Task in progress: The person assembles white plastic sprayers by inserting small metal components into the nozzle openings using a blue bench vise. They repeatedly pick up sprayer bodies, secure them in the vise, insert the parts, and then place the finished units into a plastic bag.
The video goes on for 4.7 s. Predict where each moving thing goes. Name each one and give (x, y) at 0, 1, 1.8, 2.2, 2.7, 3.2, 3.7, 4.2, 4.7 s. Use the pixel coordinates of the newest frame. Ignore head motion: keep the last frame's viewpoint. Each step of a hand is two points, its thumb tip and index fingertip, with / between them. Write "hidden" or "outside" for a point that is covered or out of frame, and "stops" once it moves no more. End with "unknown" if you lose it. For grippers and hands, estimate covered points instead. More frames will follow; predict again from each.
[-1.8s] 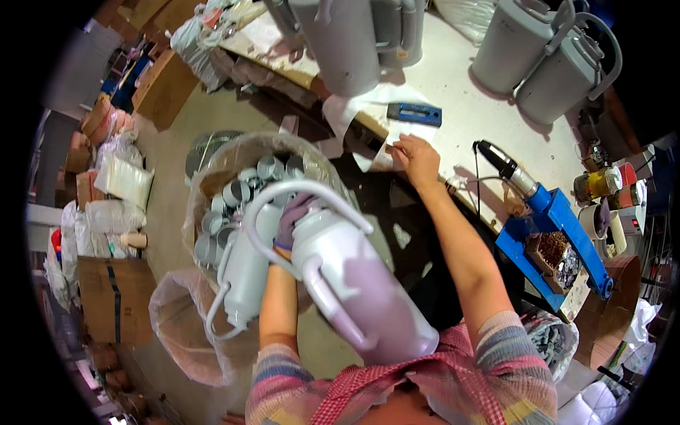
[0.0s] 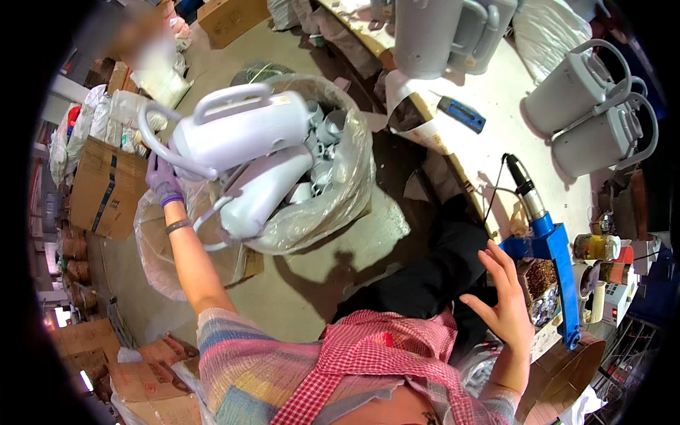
grey plastic flask body with side handle: (240, 130) (221, 140) (228, 142) stops
grey plastic flask shell with carry loop: hidden (642, 171) (492, 368) (501, 373) (468, 392) (418, 419) outside outside outside
left hand: (161, 152)/(159, 147) (247, 136)/(242, 126) (441, 372)/(454, 353) (497, 312)/(489, 315) (421, 385)/(438, 383) (422, 416)/(437, 419) (450, 318)/(462, 316) (463, 320)/(467, 315) (515, 289)/(528, 281)

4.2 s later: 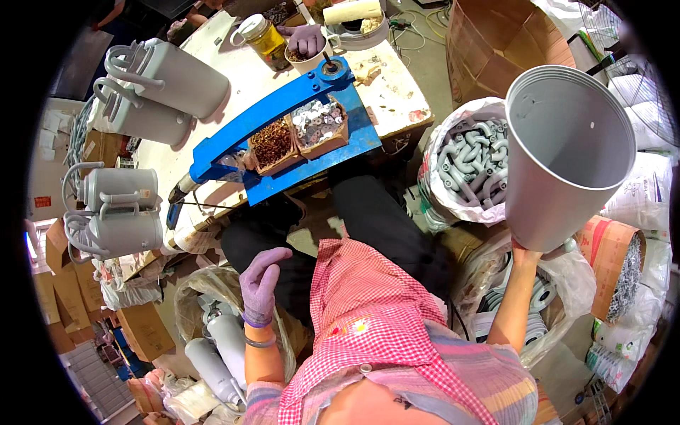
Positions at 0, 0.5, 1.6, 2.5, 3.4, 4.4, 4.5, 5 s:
grey plastic flask shell with carry loop: (563, 159) (548, 162) (556, 130) (517, 138) (545, 136) (563, 104) (568, 108) (573, 116)
left hand: (275, 267)/(283, 254) (258, 196)/(250, 179) (274, 163)/(269, 162) (334, 62)/(333, 57) (258, 183)/(248, 168) (267, 212)/(254, 198) (268, 214)/(255, 200) (263, 217)/(250, 203)
right hand: (546, 219)/(537, 204) (533, 206)/(534, 194) (552, 175)/(546, 162) (539, 176)/(534, 165) (544, 186)/(542, 175) (569, 177)/(565, 164) stops

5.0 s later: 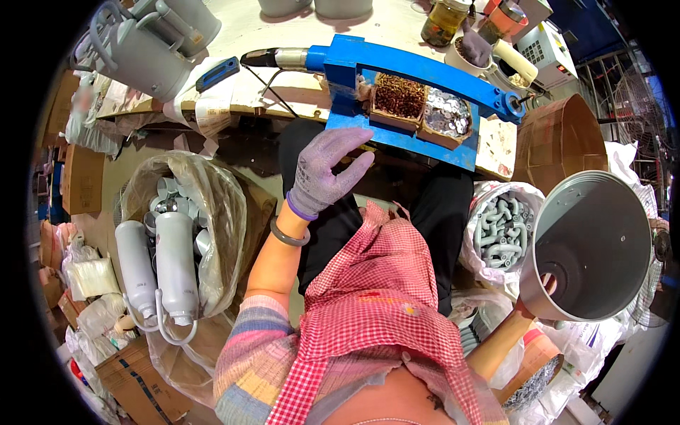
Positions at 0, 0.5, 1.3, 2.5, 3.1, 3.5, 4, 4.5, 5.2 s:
grey plastic flask shell with carry loop: (584, 246) (585, 240) (579, 236) (547, 223) (526, 217) (540, 187) (466, 89) (463, 90) (425, 96)
left hand: (368, 157)/(370, 134) (361, 155)/(361, 135) (445, 127)/(442, 110) (450, 120)/(453, 110) (518, 105)/(519, 95) (513, 108)/(511, 70) (377, 65)/(372, 76) (366, 71)/(366, 95) (351, 68)/(340, 63)
right hand: (556, 282)/(557, 271) (558, 276)/(558, 263) (554, 266)/(553, 254) (540, 264)/(538, 251) (548, 270)/(546, 256) (600, 238)/(597, 223) (548, 133)/(538, 114) (539, 140)/(533, 120) (516, 226)/(509, 240)

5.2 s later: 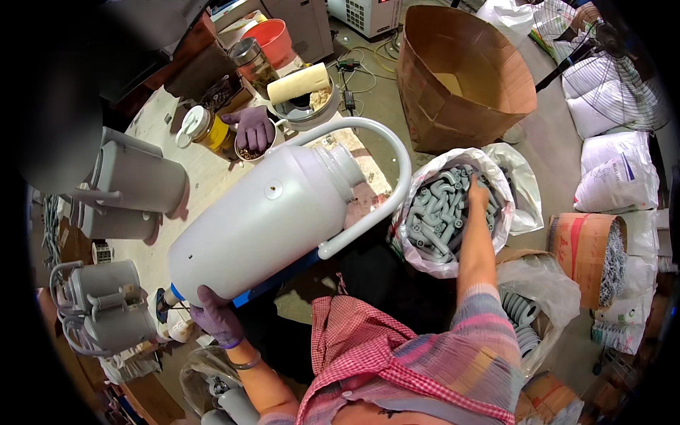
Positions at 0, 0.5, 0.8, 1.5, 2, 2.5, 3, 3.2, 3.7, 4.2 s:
grey plastic flask shell with carry loop: (260, 223) (255, 219) (255, 216) (255, 223) (254, 228) (253, 229) (247, 230) (242, 233) (239, 238) (233, 241)
grey plastic side handle: hidden (482, 212) (492, 218) (185, 150) (205, 198) (202, 194) (196, 178) (196, 175) (197, 168) (202, 184)
left hand: (194, 289)/(194, 273) (190, 282)/(189, 269) (193, 277)/(194, 263) (210, 270)/(208, 261) (220, 269)/(220, 263) (223, 268)/(222, 261) (218, 262)/(219, 254) (216, 263)/(218, 253) (217, 264)/(218, 253) (220, 265)/(223, 258)
right hand: (472, 180)/(478, 194) (494, 212)/(484, 208) (500, 220)/(484, 212) (202, 141)/(252, 163) (197, 204)/(240, 189) (201, 197)/(244, 187) (195, 182)/(239, 175) (198, 174)/(239, 171) (200, 165)/(240, 167) (206, 188)/(243, 179)

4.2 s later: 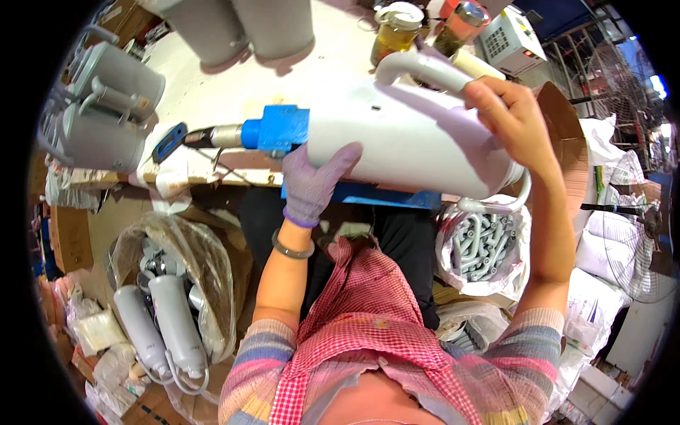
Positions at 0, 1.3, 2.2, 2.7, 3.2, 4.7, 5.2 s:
grey plastic flask shell with carry loop: (409, 138) (495, 163) (514, 200) (511, 196) (509, 204) (507, 208) (509, 160)
grey plastic side handle: (441, 74) (535, 118) (555, 201) (553, 198) (550, 205) (546, 206) (532, 127)
left hand: (355, 145)/(346, 141) (341, 167)/(337, 152) (486, 144)/(483, 134) (482, 145)/(479, 135) (478, 146)/(476, 133) (476, 150)/(491, 132) (455, 147)/(445, 148)
right hand: (469, 88)/(470, 108) (525, 120)/(520, 108) (549, 208)/(551, 198) (546, 206)/(548, 196) (545, 212)/(547, 201) (545, 209)/(545, 208) (533, 131)/(538, 138)

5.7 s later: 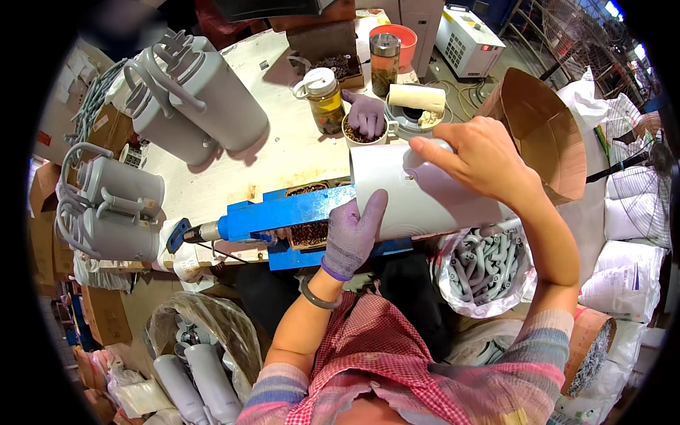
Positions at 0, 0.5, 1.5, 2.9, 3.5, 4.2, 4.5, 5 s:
grey plastic flask shell with carry loop: (430, 191) (429, 196) (437, 199) (300, 225) (281, 316) (276, 349) (246, 358) (215, 375)
grey plastic side handle: (436, 148) (432, 166) (422, 166) hidden (226, 269) (217, 294) (206, 356) (252, 415)
grey plastic base cap: hidden hidden hidden (501, 349) (407, 330) (364, 310) (326, 330) (254, 306)
left hand: (382, 193)/(385, 200) (384, 195)/(387, 200) (383, 186)/(388, 191) (268, 276)/(268, 257) (220, 356)/(209, 345) (205, 372)/(203, 355) (188, 385)/(186, 362) (191, 415)/(176, 405)
right hand: (418, 148)/(451, 157) (417, 165)/(450, 168) (410, 164)/(441, 163) (488, 354)/(507, 350) (419, 350)/(422, 328) (363, 366)/(364, 318) (348, 380)/(329, 327) (262, 325)/(255, 310)

